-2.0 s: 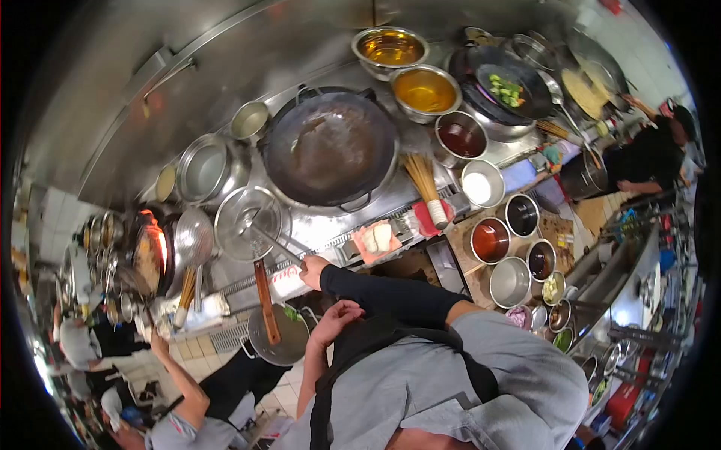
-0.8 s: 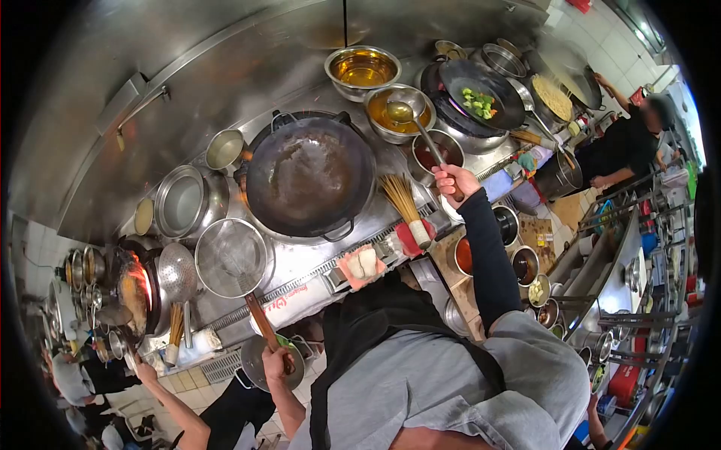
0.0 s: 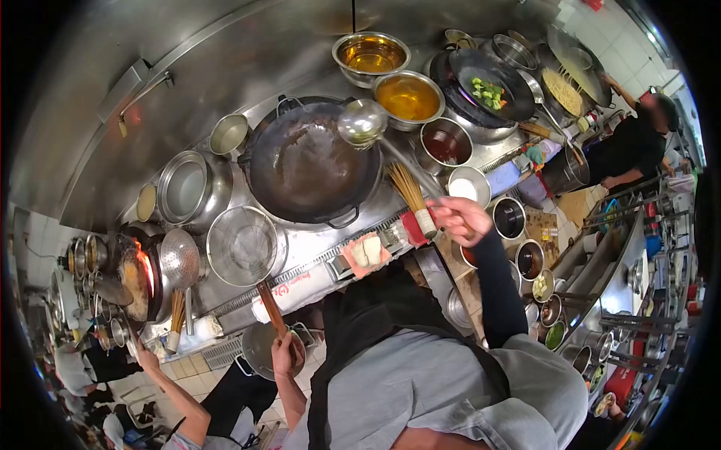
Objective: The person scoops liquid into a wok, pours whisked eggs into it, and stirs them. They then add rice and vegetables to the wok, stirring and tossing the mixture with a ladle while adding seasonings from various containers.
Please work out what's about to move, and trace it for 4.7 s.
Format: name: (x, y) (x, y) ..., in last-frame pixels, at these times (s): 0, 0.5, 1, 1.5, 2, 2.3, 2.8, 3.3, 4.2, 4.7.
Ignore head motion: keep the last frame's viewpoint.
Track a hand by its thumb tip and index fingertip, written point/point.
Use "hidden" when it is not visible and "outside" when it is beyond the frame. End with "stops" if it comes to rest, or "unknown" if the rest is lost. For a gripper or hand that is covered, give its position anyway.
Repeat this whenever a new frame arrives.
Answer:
long steel ladle: (402, 161) (380, 199) (480, 232) (553, 406) (549, 428) (552, 431) (560, 440) (551, 422) stops
left hand: (288, 335)/(290, 336) (310, 278)/(305, 272) (413, 303)/(411, 294) (468, 380)/(468, 374) (519, 403)/(521, 398) (550, 387)/(550, 380) stops
right hand: (446, 199)/(433, 205) (407, 261)/(410, 248) (454, 325)/(454, 322) (514, 430)/(510, 425) (521, 445)/(518, 448) (542, 445)/(540, 444) outside (532, 438)/(526, 440) (529, 442)/(528, 434) (535, 440)/(535, 432)

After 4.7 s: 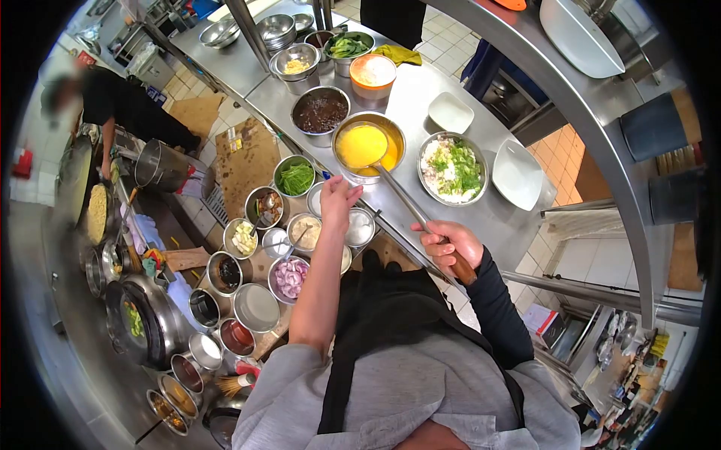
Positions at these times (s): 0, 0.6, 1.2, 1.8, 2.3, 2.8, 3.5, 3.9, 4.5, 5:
long steel ladle: (401, 193) (402, 195) (420, 198) (472, 205) (510, 253) (501, 288) outside outside outside (250, 449)
left hand: (344, 181)/(342, 177) (341, 214)/(337, 208) (352, 217)/(351, 212) (435, 192)/(435, 194) (426, 227)/(425, 232) (375, 343)/(375, 342) (327, 429)/(330, 434) (329, 428)/(331, 432) (335, 416)/(339, 415) (326, 413)/(331, 412)
right hand: (432, 223)/(416, 228) (433, 227)/(417, 232) (462, 242)/(438, 246) (504, 247)/(479, 246) (535, 283)/(518, 286) (536, 297)/(519, 308) outside outside (247, 440)/(246, 438) (256, 437)/(257, 434)

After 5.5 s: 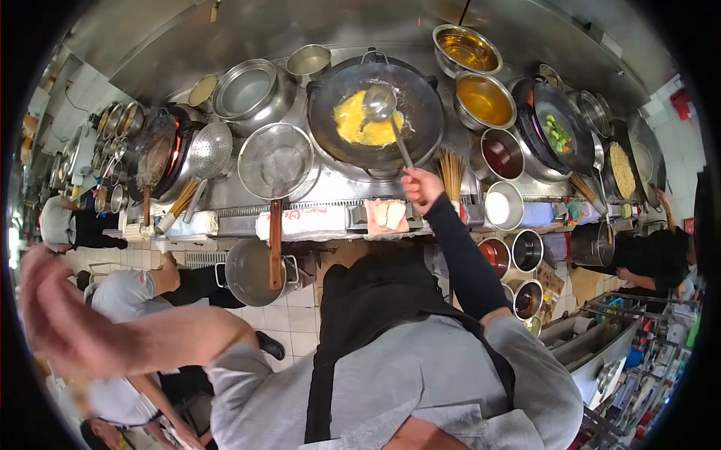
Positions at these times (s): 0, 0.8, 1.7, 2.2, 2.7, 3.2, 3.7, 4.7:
long steel ladle: (400, 143) (390, 139) (402, 134) (415, 147) (396, 147) (405, 127) (405, 128) (448, 135)
white cloth: (389, 215) (389, 215) (389, 215) (389, 215) (389, 215) (389, 215) (391, 211) (348, 240)
right hand: (409, 171)/(410, 174) (410, 170)/(406, 171) (403, 182)/(405, 178) (400, 193)/(398, 189) (407, 179)/(404, 179) (402, 165)/(401, 167) (407, 187)/(414, 176) (443, 197)/(443, 193)

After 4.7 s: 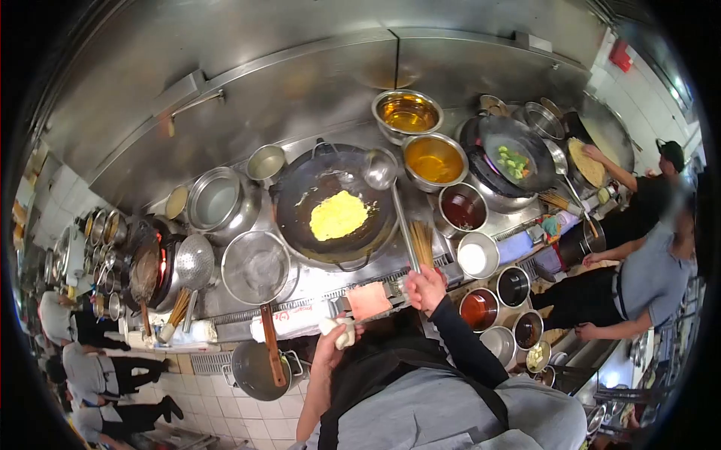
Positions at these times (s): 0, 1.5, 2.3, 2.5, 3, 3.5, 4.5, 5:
long steel ladle: (400, 216) (389, 213) (357, 221) (354, 245) (359, 249) (385, 266) (385, 215) (377, 247)
large black wok: (336, 207) (336, 207) (336, 207) (336, 207) (338, 207) (339, 234) (337, 210) (337, 210)
white cloth: (337, 331) (333, 327) (331, 327) (328, 321) (344, 273) (348, 290) (349, 308) (323, 329)
left hand: (342, 326)/(348, 319) (341, 322)/(339, 315) (338, 321)/(337, 315) (335, 315)/(340, 312) (337, 254)/(348, 262) (346, 274)/(351, 277) (342, 290)/(353, 297) (317, 317)/(324, 319)
right hand: (410, 275)/(409, 272) (390, 255)/(388, 256) (376, 268)/(380, 246) (388, 292)/(386, 276) (399, 291)/(396, 272) (439, 302)/(428, 289) (397, 261)/(403, 250) (406, 284)/(404, 278)

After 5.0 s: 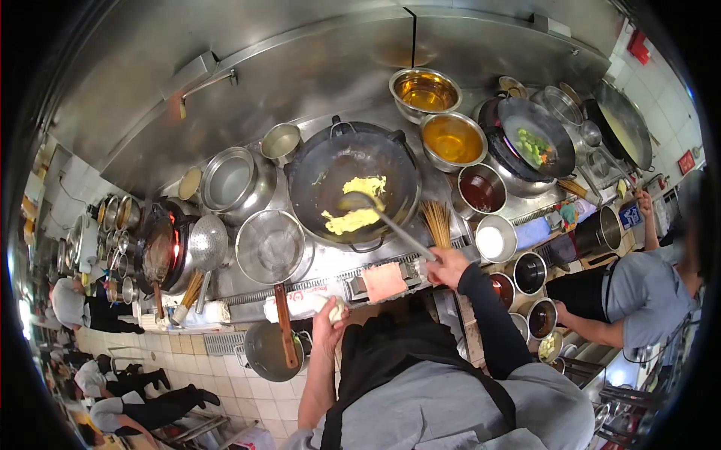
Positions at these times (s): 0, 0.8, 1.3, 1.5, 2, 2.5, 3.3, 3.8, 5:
long steel ladle: (394, 227) (399, 253) (393, 245) (396, 257) (390, 234) (386, 224) (403, 258) hidden (306, 204)
large black wok: (354, 188) (354, 215) (357, 218) (354, 214) (355, 206) (355, 199) (354, 186) stops
white cloth: (337, 310) (360, 268) (364, 295) (358, 268) (361, 276) (363, 270) (389, 293) (403, 279) (286, 247)
shallow steel bowl: hidden hidden hidden hidden hidden hidden outside outside (438, 274)
left hand: (332, 298)/(338, 300) (357, 251)/(361, 255) (369, 285)/(372, 286) (356, 252)/(360, 255) (360, 264)/(363, 266) (359, 258)/(363, 262) (380, 277)/(405, 279) (416, 282)/(416, 258) (286, 234)/(294, 242)
right hand: (423, 266)/(421, 259) (458, 292)/(449, 274) (431, 300)/(432, 274) (440, 301)/(438, 279) (426, 291)/(428, 267) (420, 271)/(423, 256) (413, 323)/(416, 310) outside (432, 315)/(424, 315)

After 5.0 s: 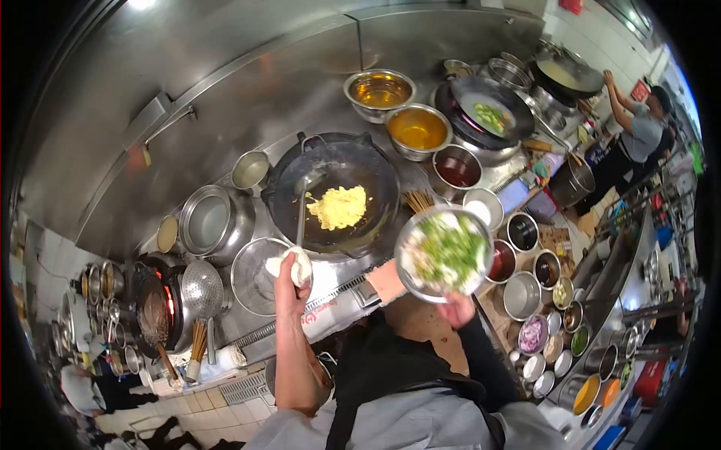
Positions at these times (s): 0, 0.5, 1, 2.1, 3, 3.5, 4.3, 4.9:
long steel ladle: (302, 219) (286, 222) (376, 211) (381, 225) (363, 199) (371, 218) (354, 198) (392, 203)
white cloth: (293, 267) (269, 273) (415, 248) (358, 301) (312, 312) (318, 315) (314, 322) (314, 322)
shallow steel bowl: (444, 253) (339, 185) (516, 284) hidden hidden hidden hidden hidden
pink cloth: (386, 281) (386, 281) (386, 281) (386, 281) (386, 281) (386, 281) (374, 284) (362, 245)
left hand: (289, 253)/(299, 260) (260, 273)/(278, 271) (404, 238)/(415, 241) (367, 293)/(355, 292) (322, 312)/(299, 306) (322, 321)/(298, 306) (366, 284)/(363, 272) (373, 261)/(371, 242)
right hand: (450, 293)/(442, 296) (366, 191)/(378, 168) (500, 316)/(497, 317) (405, 305)/(397, 296) (412, 242)/(407, 227) (413, 245)/(407, 233) (393, 235)/(392, 219) (430, 239)/(427, 222)

